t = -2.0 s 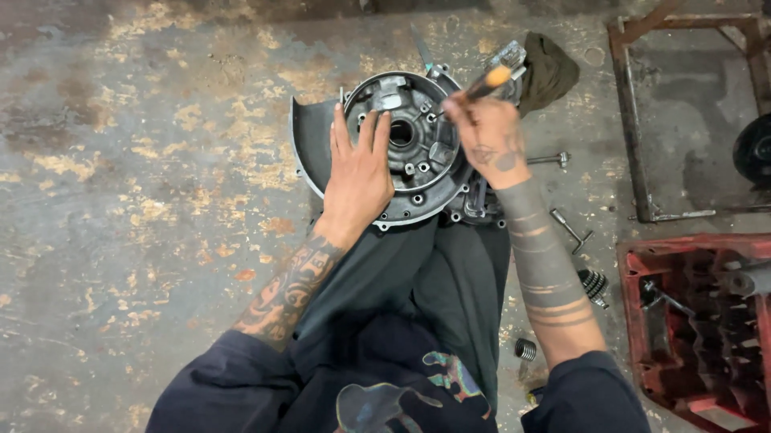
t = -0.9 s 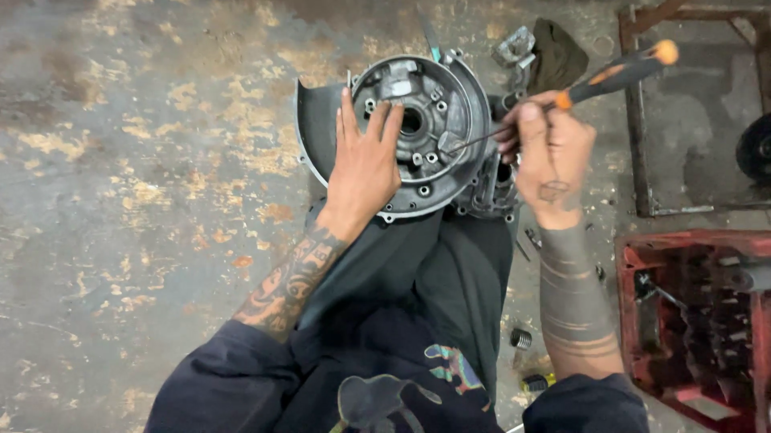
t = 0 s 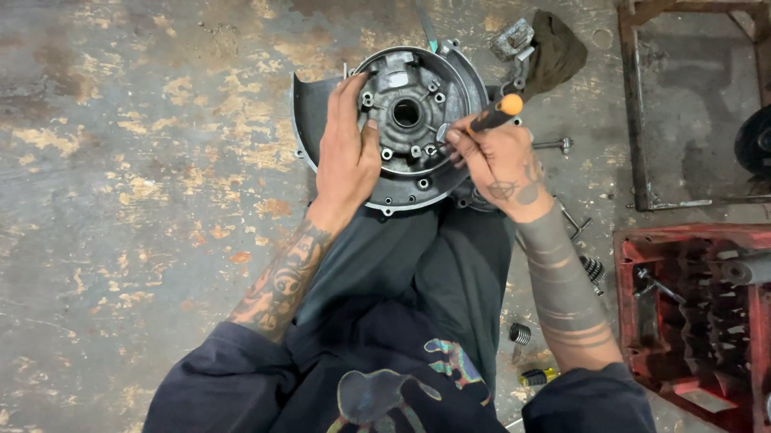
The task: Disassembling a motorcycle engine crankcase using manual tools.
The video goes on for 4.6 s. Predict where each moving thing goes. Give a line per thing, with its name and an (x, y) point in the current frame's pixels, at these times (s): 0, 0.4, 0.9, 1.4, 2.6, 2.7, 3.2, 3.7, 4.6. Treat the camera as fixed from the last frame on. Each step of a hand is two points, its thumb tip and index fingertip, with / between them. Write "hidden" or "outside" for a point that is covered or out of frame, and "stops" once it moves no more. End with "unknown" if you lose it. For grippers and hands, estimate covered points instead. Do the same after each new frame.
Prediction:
grey metal engine crankcase half: (407, 132) (407, 134) (411, 123) (418, 135) (490, 126) (510, 129) (507, 137) (507, 137) (420, 106)
orange and black screwdriver: (475, 126) (534, 114) (557, 117) (591, 202) (542, 288) (528, 289) (515, 275) stops
pink toothbrush: hidden hidden hidden hidden (537, 316) (537, 316) hidden hidden (586, 234)
left hand: (371, 128)/(362, 75) (372, 125)/(360, 76) (361, 115)/(364, 68) (389, 142)/(382, 87) (517, 189)/(521, 185) (547, 197)/(538, 192) (662, 331)/(680, 323) (654, 291)/(637, 306) (331, 47)/(340, 48)
right hand: (459, 132)/(454, 133) (494, 119)/(483, 122) (490, 110)/(479, 108) (544, 171)/(527, 165) (576, 282)/(566, 287) (553, 288)/(551, 294) (633, 301)/(624, 274) (600, 307)/(634, 298) (564, 238)/(562, 237)

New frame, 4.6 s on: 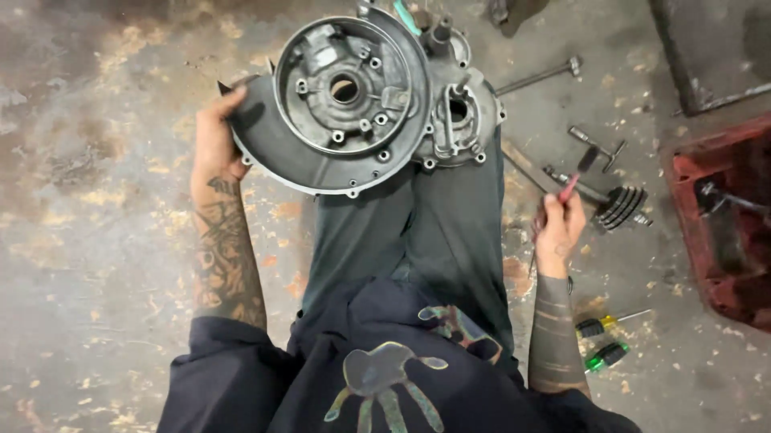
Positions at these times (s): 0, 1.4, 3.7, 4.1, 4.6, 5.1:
grey metal engine crankcase half: (359, 106) (314, 99) (364, 117) (369, 115) (349, 117) (346, 107)
pink toothbrush: (567, 190) (448, 43) (448, 104) (432, 115) (446, 88) (417, 94)
left hand: (237, 85)/(253, 81) (237, 174)/(188, 116) (309, 190)/(263, 135) (309, 187)/(271, 124) (283, 185)/(243, 122) (286, 176)/(245, 118)
right hand: (552, 198)/(551, 196) (436, 49)/(433, 55) (458, 119)/(446, 115) (447, 126)/(417, 118) (455, 108)/(426, 96) (436, 108)/(405, 103)

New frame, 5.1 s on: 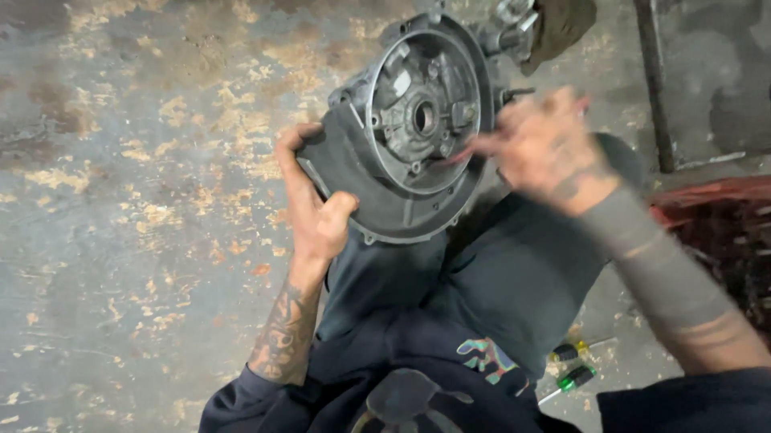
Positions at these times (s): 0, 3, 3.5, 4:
grey metal engine crankcase half: (412, 131) (428, 138) stops
pink toothbrush: (504, 138) (510, 179) (476, 173) (422, 146)
right hand: (502, 148)/(472, 138) (547, 197)/(513, 173) (502, 189)/(488, 167) (440, 167)/(419, 126)

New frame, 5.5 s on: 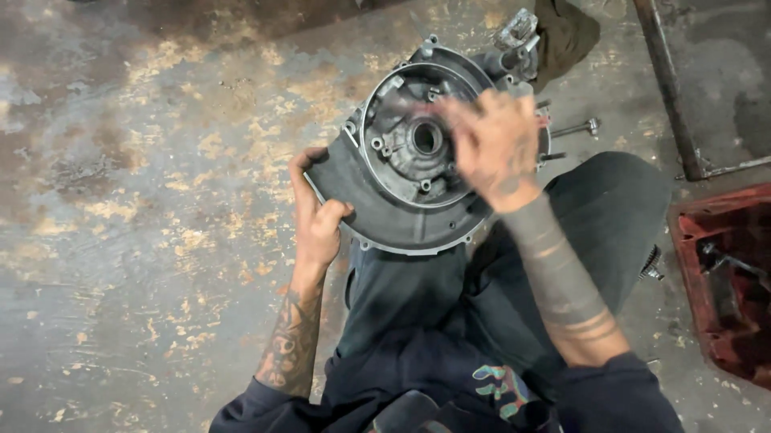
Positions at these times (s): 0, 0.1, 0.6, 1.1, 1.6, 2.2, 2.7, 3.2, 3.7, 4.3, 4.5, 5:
grey metal engine crankcase half: (424, 150) (425, 153) (422, 154) (427, 157) (428, 156) (431, 159) (427, 153) (423, 157) (420, 150) (425, 152) (424, 154) (416, 166)
pink toothbrush: (464, 113) (442, 140) (430, 167) (469, 200) (440, 158) (457, 127) (448, 133) (450, 147) (464, 187) (474, 187) (477, 197) (472, 209)
left hand: (350, 213)/(322, 152) (351, 213)/(323, 153) (357, 223)/(322, 162) (360, 217)/(328, 158) (364, 218)/(336, 157) (363, 210)/(341, 152) (356, 204)/(335, 141) (358, 211)/(333, 141) (346, 201)/(320, 137) (345, 196)/(324, 134) (344, 196)/(326, 135) (353, 199)/(337, 133)
right hand: (438, 127)/(424, 121) (436, 130)/(422, 124) (447, 195)/(414, 155) (484, 212)/(458, 183) (454, 172)/(424, 151) (472, 139)/(435, 128) (471, 145)/(442, 125) (468, 162)/(442, 145) (470, 203)/(446, 181) (469, 199)/(457, 193) (472, 208)/(463, 202) (484, 218)/(475, 200)

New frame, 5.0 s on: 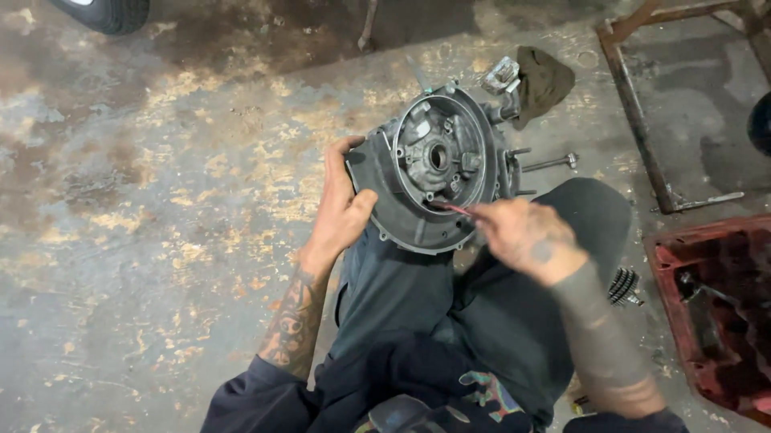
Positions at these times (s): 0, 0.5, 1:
right hand: (491, 224)/(482, 209) (477, 222)/(474, 223) (498, 215)/(495, 216)

